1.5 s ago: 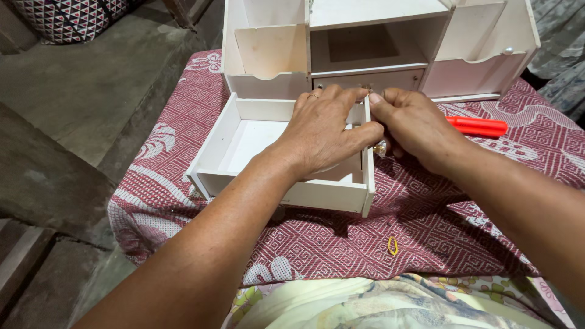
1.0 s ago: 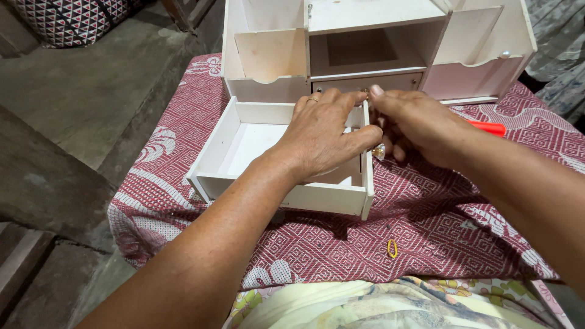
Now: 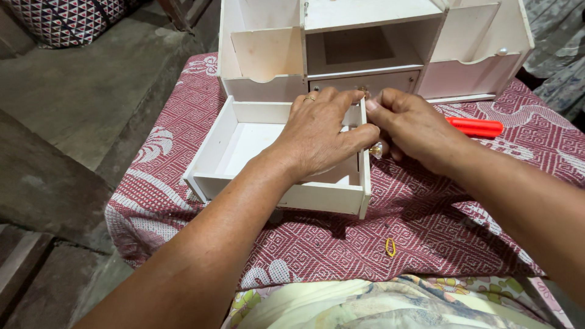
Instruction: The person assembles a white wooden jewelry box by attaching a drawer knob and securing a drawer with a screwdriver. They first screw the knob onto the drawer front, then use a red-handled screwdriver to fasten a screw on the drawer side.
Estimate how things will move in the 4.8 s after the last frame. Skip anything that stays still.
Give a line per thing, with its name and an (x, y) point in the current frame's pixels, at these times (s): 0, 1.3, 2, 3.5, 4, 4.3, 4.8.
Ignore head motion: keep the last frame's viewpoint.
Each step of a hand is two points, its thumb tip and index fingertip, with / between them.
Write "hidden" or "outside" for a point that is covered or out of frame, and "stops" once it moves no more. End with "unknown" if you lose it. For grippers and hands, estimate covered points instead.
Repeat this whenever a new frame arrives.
right hand: (366, 104)/(371, 125) (368, 99)/(363, 122) (368, 100)/(369, 123) (368, 102)/(370, 120) (367, 104)/(369, 123) (368, 93)/(363, 114) (367, 104)/(370, 126)

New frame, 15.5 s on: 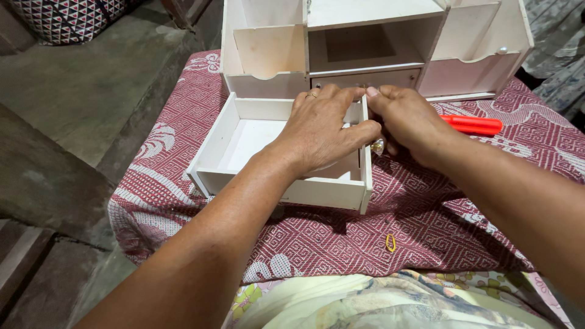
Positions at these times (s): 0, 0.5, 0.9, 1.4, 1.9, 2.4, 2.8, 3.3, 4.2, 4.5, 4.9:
right hand: (370, 92)/(363, 108) (368, 90)/(369, 110) (367, 96)/(370, 114) (366, 99)/(365, 119) (369, 97)/(368, 117) (367, 97)/(369, 118) (370, 89)/(369, 113) (366, 97)/(367, 120) (367, 95)/(365, 116) (368, 99)/(370, 121) (365, 99)/(368, 121)

